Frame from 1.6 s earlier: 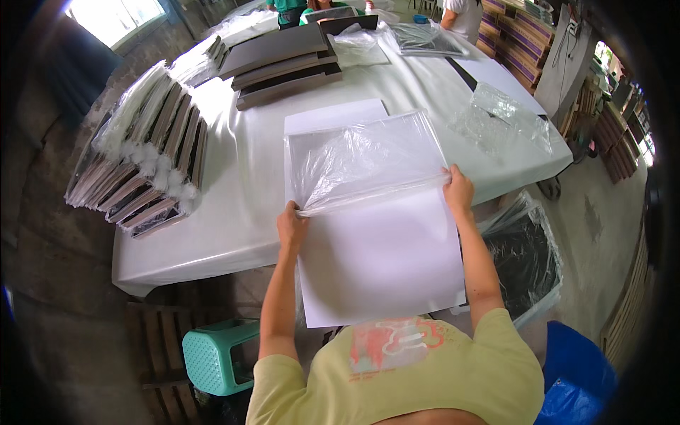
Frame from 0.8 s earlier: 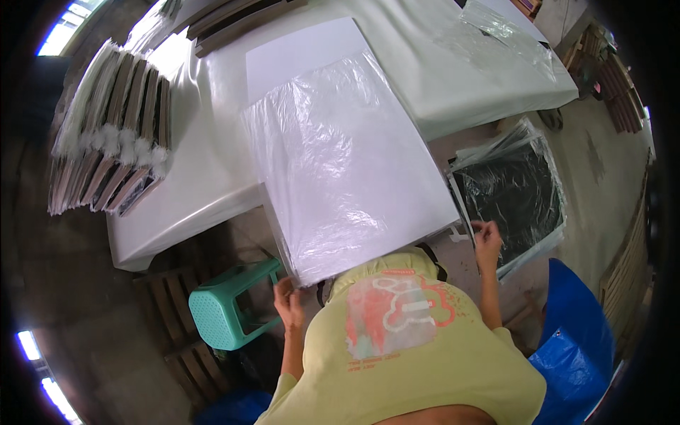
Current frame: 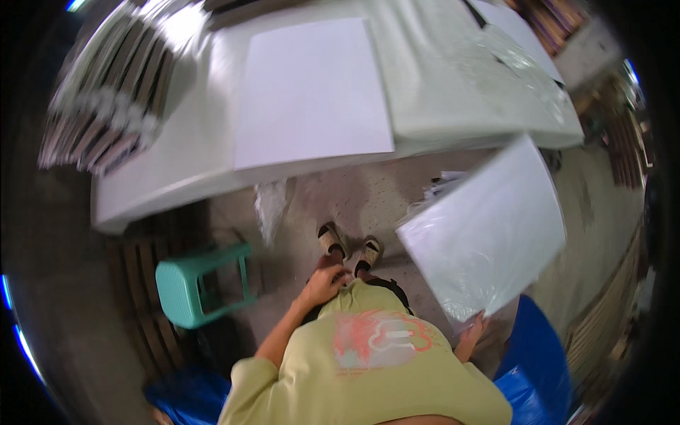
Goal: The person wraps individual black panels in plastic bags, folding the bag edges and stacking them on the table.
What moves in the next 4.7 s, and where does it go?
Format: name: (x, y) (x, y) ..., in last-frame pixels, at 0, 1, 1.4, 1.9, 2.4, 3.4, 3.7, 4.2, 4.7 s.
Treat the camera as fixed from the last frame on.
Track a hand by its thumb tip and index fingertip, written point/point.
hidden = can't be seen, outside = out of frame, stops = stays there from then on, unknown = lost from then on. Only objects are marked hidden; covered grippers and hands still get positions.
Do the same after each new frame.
clear plastic bag: (483, 236) hidden hidden (480, 221) stops
clear plastic bag: (271, 207) (271, 207) (280, 204) (258, 248) (271, 232) (259, 184) (283, 152) (326, 164) (325, 202)
left hand: (346, 277)/(347, 270) (279, 307)/(267, 309) (270, 309)/(257, 310) (226, 264)/(222, 250) (278, 182)/(281, 180) (147, 168)/(154, 173) (286, 152)/(268, 111) (318, 136)/(316, 135) (230, 288)/(259, 265)
right hand: (482, 310)/(486, 305) (293, 237)/(282, 232) (286, 233)/(279, 231) (258, 225)/(260, 225) (282, 217)/(299, 176) (312, 118)/(326, 98) (287, 127)/(298, 105) (337, 119)/(335, 131) (446, 82)/(437, 90)

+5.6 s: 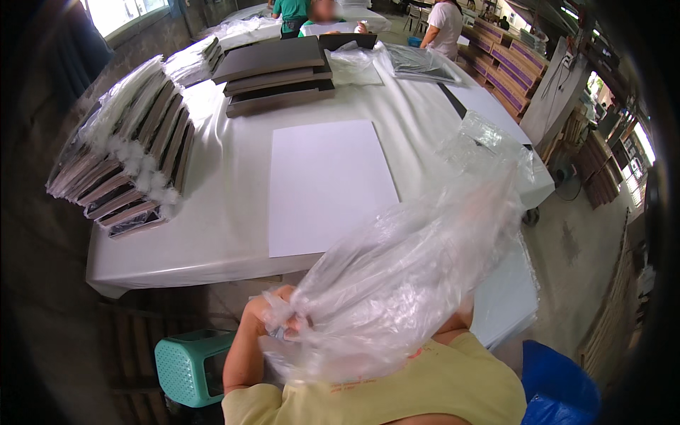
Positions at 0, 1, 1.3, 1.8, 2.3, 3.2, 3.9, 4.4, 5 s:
black and white panel: (329, 183) (329, 183) (336, 184) (334, 218) (342, 210) (347, 129) (347, 242) (330, 244) (398, 226)
clear plastic bag: (398, 276) (343, 283) (339, 256) (347, 288) (349, 262) (345, 79) (345, 207) (330, 240) (396, 226)
clear plastic bag: hidden hidden (248, 304) (248, 302) (275, 307) (271, 264) (245, 287) (271, 335) hidden
left hand: (279, 314)/(298, 298) (278, 301)/(275, 279) (275, 259)/(271, 246) (276, 303)/(274, 297) (274, 275)/(274, 267) (256, 161)/(226, 137) (268, 258)/(265, 252) (271, 335)/(267, 327) (303, 342)/(297, 337)
right hand: (467, 209)/(459, 198) (413, 271)/(418, 255) (409, 247)/(413, 229) (423, 269)/(425, 258) (429, 249)/(424, 236) (454, 138)/(470, 128) (427, 240)/(430, 244) (443, 322)/(446, 327) (454, 303)/(458, 298)

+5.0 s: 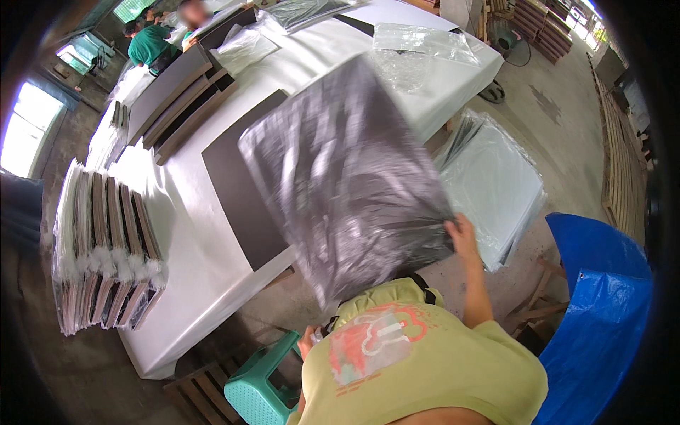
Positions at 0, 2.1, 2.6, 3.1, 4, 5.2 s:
black and white panel: (345, 181) (466, 196) stops
clear plastic bag: (345, 181) (466, 196) stops
clear plastic bag: hidden (269, 258) (281, 257) (262, 306) (256, 308) (313, 254)
left hand: (324, 332)/(317, 330) (270, 247)/(266, 241) (270, 261)/(272, 234) (221, 366)/(208, 338) (193, 336)/(188, 314) (263, 289)/(250, 282)
right hand: (446, 223)/(448, 215) (261, 230)/(265, 230) (274, 205)/(277, 223) (331, 160)/(326, 179) (349, 254)/(326, 241) (371, 197)/(372, 175)

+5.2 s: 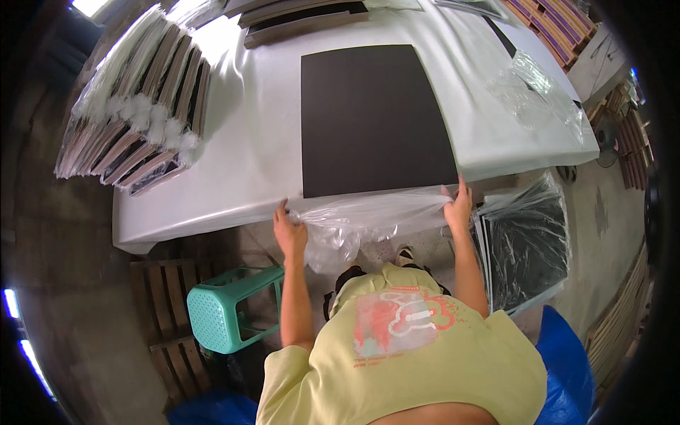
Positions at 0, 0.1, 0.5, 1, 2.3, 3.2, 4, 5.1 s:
black and white panel: (372, 120) (367, 118) (370, 139) (373, 139) (384, 79) (391, 178) (458, 182) (529, 249)
clear plastic bag: (372, 212) (377, 203) (388, 222) (388, 211) (382, 41) (383, 174) (450, 181) (529, 249)
clear plastic bag: (331, 250) (338, 237) (341, 261) (345, 249) (315, 219) (321, 267) (278, 271) (427, 209)
left hand: (301, 218)/(292, 204) (304, 208)/(296, 193) (307, 233)/(308, 222) (311, 219)/(309, 216) (284, 139)/(255, 107) (292, 266)/(288, 255) (219, 252)/(218, 249) (355, 178)/(387, 142)
right hand: (450, 194)/(463, 175) (452, 192)/(462, 171) (474, 202)/(474, 185) (467, 194)/(469, 185) (499, 115)/(518, 83) (477, 254)/(481, 247) (494, 253)/(498, 239) (416, 203)/(425, 167)

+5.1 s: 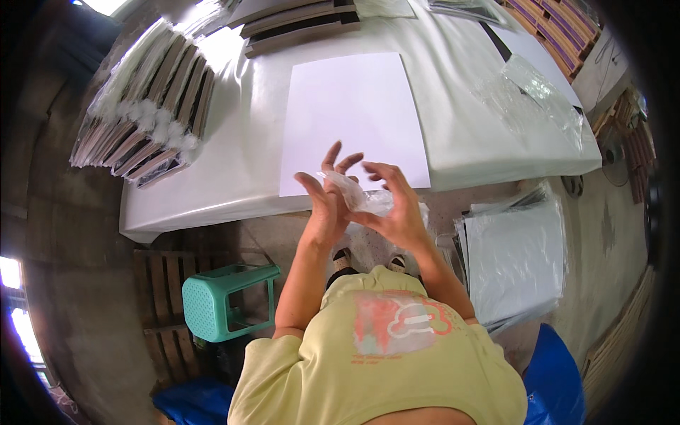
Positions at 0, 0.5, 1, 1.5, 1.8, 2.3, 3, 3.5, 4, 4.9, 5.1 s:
black and white panel: (353, 119) (353, 119) (353, 119) (353, 119) (353, 119) (353, 119) (353, 119) (347, 117) (345, 152) (359, 141) (363, 135)
clear plastic bag: (372, 207) (352, 220) (343, 209) (298, 218) (349, 225) (300, 236) (310, 225) (354, 191) (360, 236) (372, 210) (370, 200)
left hand: (291, 174)/(342, 144) (326, 178)/(327, 186) (329, 192)/(326, 201) (195, 196)/(210, 179) (265, 229)/(294, 217) (196, 215)/(211, 190) (231, 219)/(230, 200) (283, 193)/(280, 177) (279, 235)/(281, 224) (296, 208)/(299, 204) (294, 201)/(297, 199)
right hand: (365, 202)/(376, 168) (332, 186)/(337, 172) (345, 172)/(339, 172) (414, 227)/(394, 206) (452, 180)/(450, 143) (429, 203)/(394, 205) (403, 259)/(395, 238) (431, 195)/(436, 175) (440, 223)/(443, 217) (454, 204)/(456, 198) (448, 184)/(450, 174)

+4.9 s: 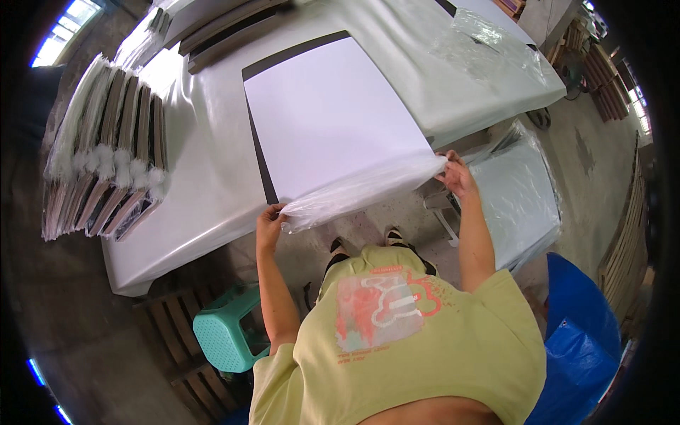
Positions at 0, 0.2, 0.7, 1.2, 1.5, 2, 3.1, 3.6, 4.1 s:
black and white panel: (335, 125) (337, 118) (302, 35) (290, 57) (334, 124) (341, 151) (365, 163) (431, 169) (510, 213)
clear plastic bag: (363, 191) (359, 182) (289, 19) (267, 6) (311, 72) (337, 129) (365, 163) (431, 169) (510, 213)
left hand: (286, 212)/(288, 207) (283, 205)/(285, 202) (96, 130)/(95, 112) (204, 112)/(181, 106) (267, 165)/(247, 151) (281, 213)/(280, 215) (266, 246)/(271, 241) (354, 249)/(348, 249) (465, 234)/(467, 226)
right hand: (444, 164)/(444, 157) (434, 145)/(432, 135) (528, 15)/outside (423, 39)/(441, 23) (416, 95)/(430, 93) (428, 162)/(437, 169) (476, 198)/(476, 195) (488, 236)/(491, 231) (513, 276)/(511, 279)

